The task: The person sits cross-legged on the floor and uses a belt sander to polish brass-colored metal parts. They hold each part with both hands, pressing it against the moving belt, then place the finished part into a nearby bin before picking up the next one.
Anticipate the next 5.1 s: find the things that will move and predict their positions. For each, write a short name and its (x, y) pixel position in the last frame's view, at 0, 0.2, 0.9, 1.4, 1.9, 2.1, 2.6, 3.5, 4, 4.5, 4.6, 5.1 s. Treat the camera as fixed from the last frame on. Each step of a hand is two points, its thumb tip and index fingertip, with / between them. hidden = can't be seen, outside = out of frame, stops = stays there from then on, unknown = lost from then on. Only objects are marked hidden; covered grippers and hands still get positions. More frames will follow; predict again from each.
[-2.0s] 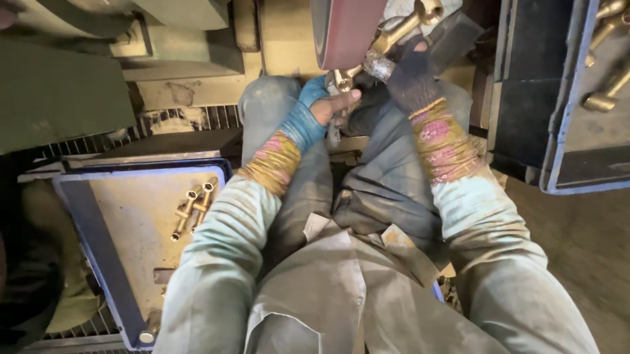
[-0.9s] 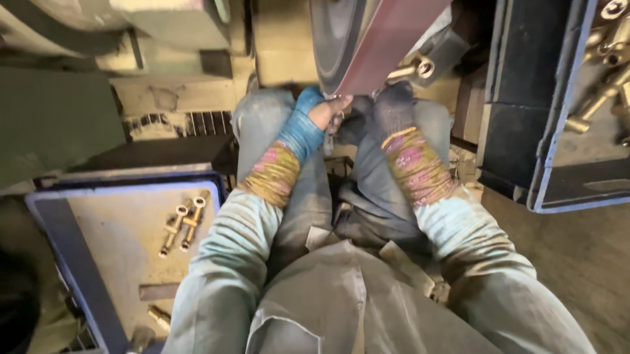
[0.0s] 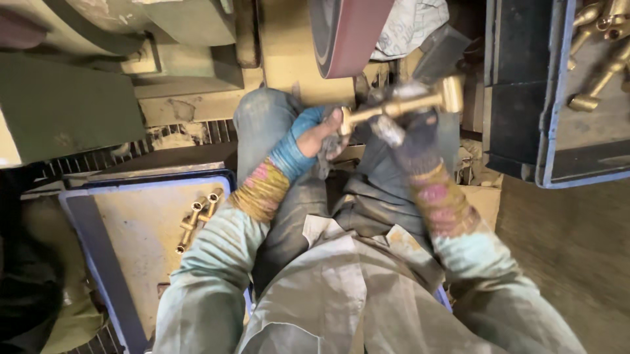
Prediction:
brass pipe fitting with T-shaped ends: (396, 107) (383, 70) (386, 67) (388, 66) (384, 98) (358, 193) (388, 111) (384, 87) (382, 76) (383, 102) (387, 117) (374, 47)
small grey rag: (329, 148) (326, 134) (331, 123) (328, 118) (326, 113) (329, 131) (324, 140) (329, 125) (325, 128) (323, 96) (323, 114) (326, 123)
left hand: (343, 116)/(346, 127) (350, 114)/(344, 107) (348, 84)/(345, 86) (347, 79)/(341, 90) (337, 129)/(333, 115) (336, 158)/(331, 120) (337, 132)/(341, 122) (346, 84)/(340, 91) (346, 84)/(338, 97) (343, 120)/(330, 94) (339, 131)/(334, 108) (349, 100)/(343, 98)
right hand: (405, 109)/(391, 96) (368, 82)/(380, 72) (339, 38)/(356, 22) (360, 94)/(377, 78) (366, 112)/(377, 90) (367, 161)/(369, 127) (421, 116)/(390, 95) (340, 35)/(360, 14) (363, 93)/(376, 77) (361, 123)/(368, 107) (382, 133)/(383, 114) (371, 60)/(379, 45)

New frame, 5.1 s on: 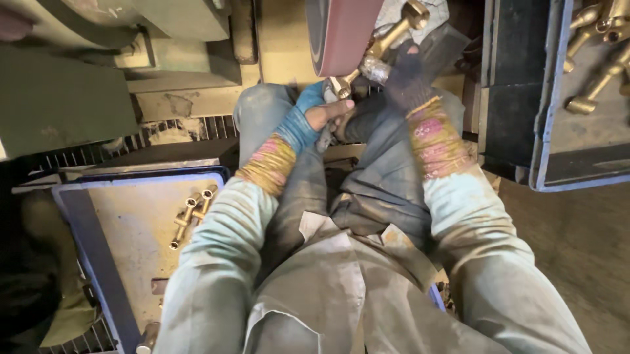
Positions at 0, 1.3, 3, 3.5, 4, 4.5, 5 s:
brass pipe fitting with T-shaped ends: (379, 49) (386, 63) (223, 263) (223, 263) (223, 263) (223, 263) hidden
brass pipe fitting with T-shaped ends: hidden hidden outside (621, 112) outside (358, 203) (337, 135)
small grey rag: (328, 128) (330, 119) (190, 197) (240, 162) (233, 140) (331, 159) (316, 105)
left hand: (352, 105)/(346, 102) (353, 85)/(344, 96) (189, 182)/(192, 196) (254, 167)/(239, 148) (246, 146)/(241, 133) (344, 179)/(343, 145) (329, 109)/(332, 95)
right hand: (376, 63)/(384, 48) (369, 101)/(382, 93) (507, 163)/(524, 156) (611, 139)/(626, 130) outside (369, 191)/(344, 172) (327, 141)/(326, 119)

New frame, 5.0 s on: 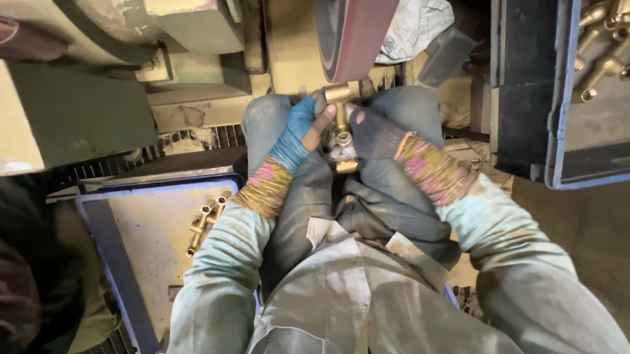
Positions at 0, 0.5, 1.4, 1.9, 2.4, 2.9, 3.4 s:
brass pipe fitting with T-shaped ends: (343, 131) (351, 135) (337, 121) (341, 105) (342, 139) (348, 131) (351, 113)
small grey rag: (321, 103) (334, 103) (320, 97) (325, 88) (325, 107) (331, 109) (331, 94)
left hand: (334, 107)/(337, 92) (347, 102)/(348, 94) (331, 92)/(343, 92) (335, 84)/(343, 84) (339, 108)/(342, 93) (345, 113)/(346, 97) (341, 93)/(343, 97)
right hand: (334, 138)/(332, 116) (342, 142)/(341, 123) (323, 138)/(320, 121) (327, 114)/(325, 100) (334, 148)/(334, 134) (339, 137)/(342, 124) (339, 132)/(338, 123)

